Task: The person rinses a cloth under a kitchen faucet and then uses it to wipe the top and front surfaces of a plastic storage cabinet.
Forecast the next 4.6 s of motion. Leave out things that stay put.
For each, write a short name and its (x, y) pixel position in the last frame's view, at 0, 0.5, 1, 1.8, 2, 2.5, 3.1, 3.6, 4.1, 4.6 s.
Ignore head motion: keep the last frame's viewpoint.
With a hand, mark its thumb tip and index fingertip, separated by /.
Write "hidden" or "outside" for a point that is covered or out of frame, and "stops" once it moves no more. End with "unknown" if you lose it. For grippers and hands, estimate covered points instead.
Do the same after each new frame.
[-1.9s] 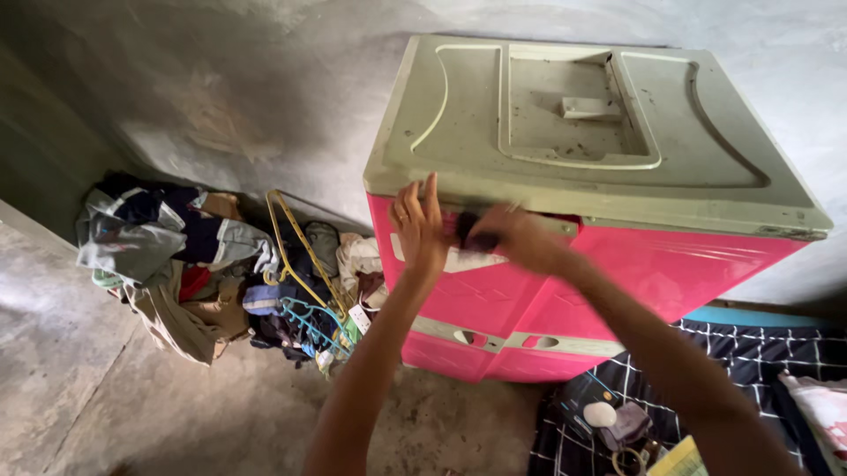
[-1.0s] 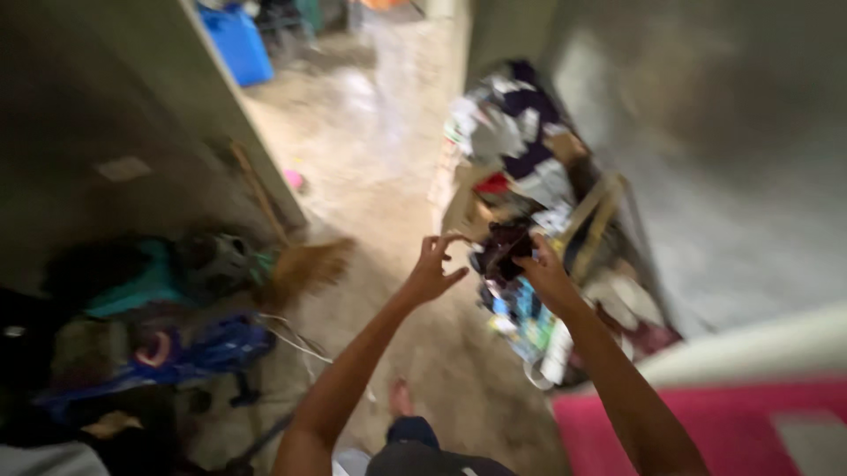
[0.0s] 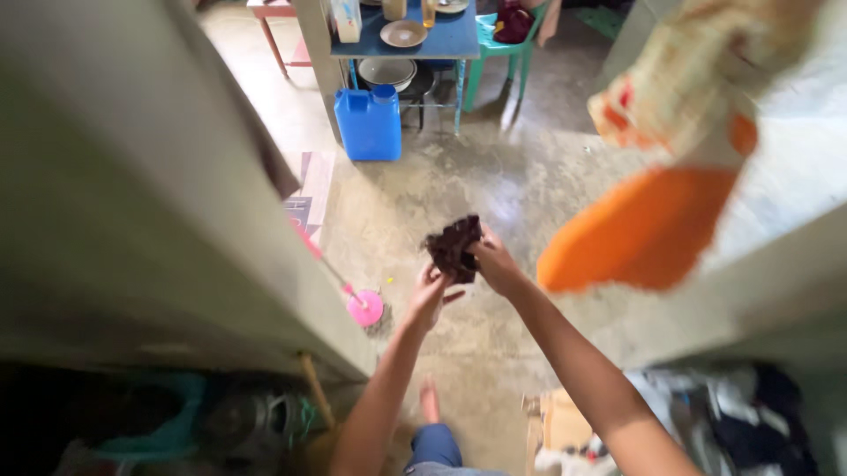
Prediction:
maroon patterned cloth: (454, 249) (559, 73) outside outside outside outside outside outside stops
left hand: (450, 271)/(446, 258) (545, 80)/(546, 75) outside outside outside outside outside outside outside outside
right hand: (468, 242)/(464, 232) (577, 79)/(572, 72) outside outside outside outside outside outside outside outside

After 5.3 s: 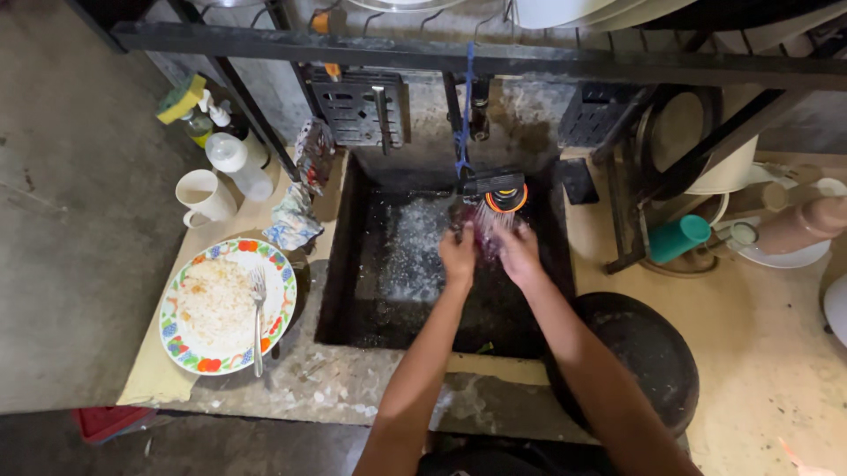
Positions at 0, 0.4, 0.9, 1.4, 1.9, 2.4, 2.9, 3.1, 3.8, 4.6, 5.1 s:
left hand: (473, 225)/(476, 230) (484, 222)/(492, 217) (485, 225)/(478, 218) (479, 221)/(483, 224) (477, 231)/(469, 216) (471, 222)/(476, 220) (473, 226)/(487, 222) (476, 229)/(467, 218) (477, 218)/(487, 226) (474, 225)/(488, 225) (471, 221)/(478, 228)
right hand: (498, 224)/(498, 214) (478, 208)/(485, 205) (498, 215)/(501, 208) (479, 218)/(486, 216) (498, 235)/(491, 217) (489, 235)/(487, 232) (498, 219)/(484, 218) (502, 212)/(487, 209) (496, 201)/(492, 205) (468, 221)/(473, 218) (499, 203)/(494, 199)

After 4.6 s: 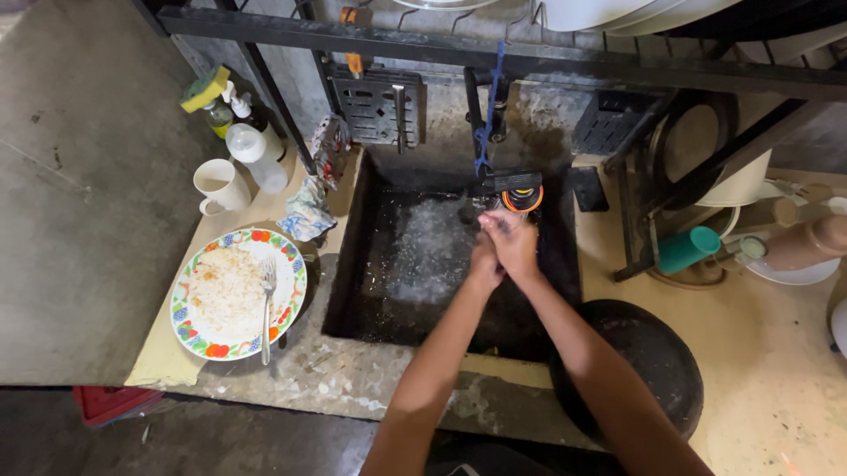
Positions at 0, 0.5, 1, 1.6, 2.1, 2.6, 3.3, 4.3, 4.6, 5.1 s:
maroon patterned cloth: (496, 245) (502, 234) (501, 231) (503, 226) (501, 227) (496, 247) (505, 245) (475, 266) (474, 246) (439, 267)
left hand: (486, 226)/(500, 226) (483, 221)/(490, 229) (490, 224)/(503, 224) (501, 236)/(488, 218) (494, 230)/(499, 238) (476, 223)/(498, 224) (502, 231)/(505, 226) (484, 262)/(481, 255) (464, 229)/(467, 232) (477, 240)/(466, 252)
right hand: (483, 220)/(487, 217) (512, 204)/(507, 201) (508, 221)/(516, 199) (523, 203)/(517, 196) (510, 204)/(508, 208) (486, 219)/(491, 211) (498, 211)/(496, 195) (489, 231)/(467, 241) (470, 229)/(476, 223) (410, 304)/(421, 293)

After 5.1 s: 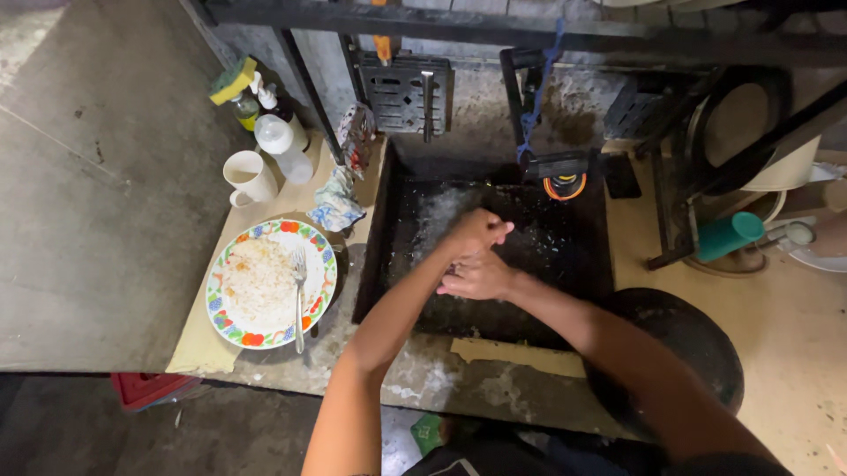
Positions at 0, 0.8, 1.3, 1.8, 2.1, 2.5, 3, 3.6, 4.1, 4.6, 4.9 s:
maroon patterned cloth: (474, 255) (443, 290) outside outside outside hidden hidden hidden hidden hidden hidden
left hand: (513, 227)/(500, 240) (439, 246)/(433, 254) outside outside unknown
right hand: (445, 292)/(456, 281) (446, 328)/(444, 326) outside/(211, 466) outside outside unknown

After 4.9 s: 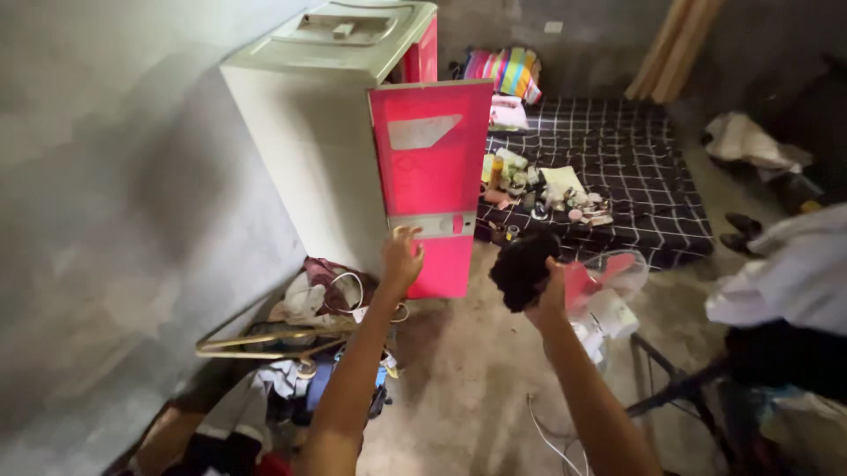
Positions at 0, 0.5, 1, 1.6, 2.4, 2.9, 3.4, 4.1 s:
maroon patterned cloth: (524, 270) (535, 103) (467, 47) (388, 15) (397, 9) (348, 43) (305, 50) (242, 41)
pink cabinet door: (431, 185) (440, 148) (408, 129) (405, 116) (412, 109) (392, 110) stops
left hand: (422, 245)/(420, 226) (452, 132)/(451, 104) (410, 91)/(412, 72) (413, 83)/(409, 72) (417, 76)/(414, 63) (404, 63)/(393, 50) (346, 49)/(335, 44) (327, 21)/(314, 14)
right hand: (550, 252)/(525, 240) (550, 96)/(533, 98) (472, 41)/(462, 43) (393, 22)/(385, 24) (403, 20)/(394, 17) (357, 54)/(341, 53) (315, 66)/(302, 66) (243, 53)/(230, 54)

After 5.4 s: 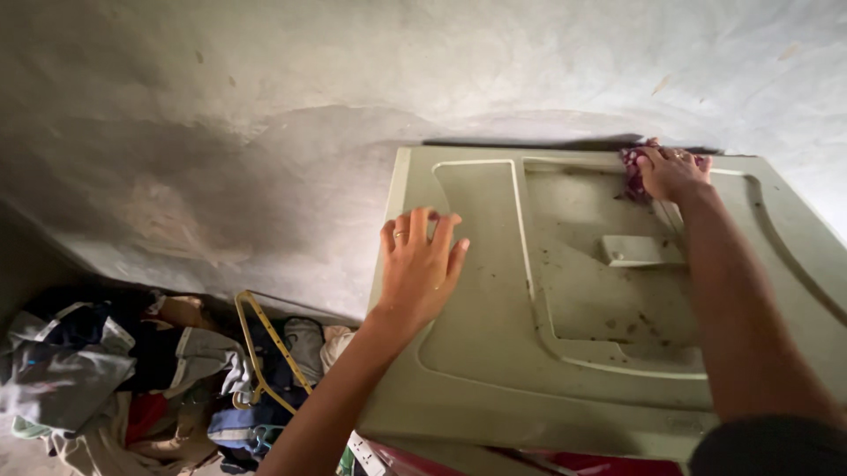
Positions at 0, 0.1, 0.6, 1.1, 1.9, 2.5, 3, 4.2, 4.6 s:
maroon patterned cloth: (658, 172) (654, 172) (473, 149) (659, 162) (704, 167) outside (688, 163) (774, 243) (784, 270)
left hand: (463, 244)/(455, 220) (475, 241)/(467, 217) (494, 220)/(490, 198) (578, 212)/(577, 191) (669, 208)/(660, 189) (677, 239)/(676, 215) (695, 233)/(693, 212) (707, 273)/(704, 247) (670, 277)/(664, 254)
right hand: (630, 163)/(635, 147) (623, 160)/(632, 143) (458, 160)/(447, 146) (642, 152)/(650, 141) (673, 161)/(667, 151) (842, 340)/outside (667, 163)/(655, 142) (743, 252)/(721, 233) (741, 278)/(729, 251)

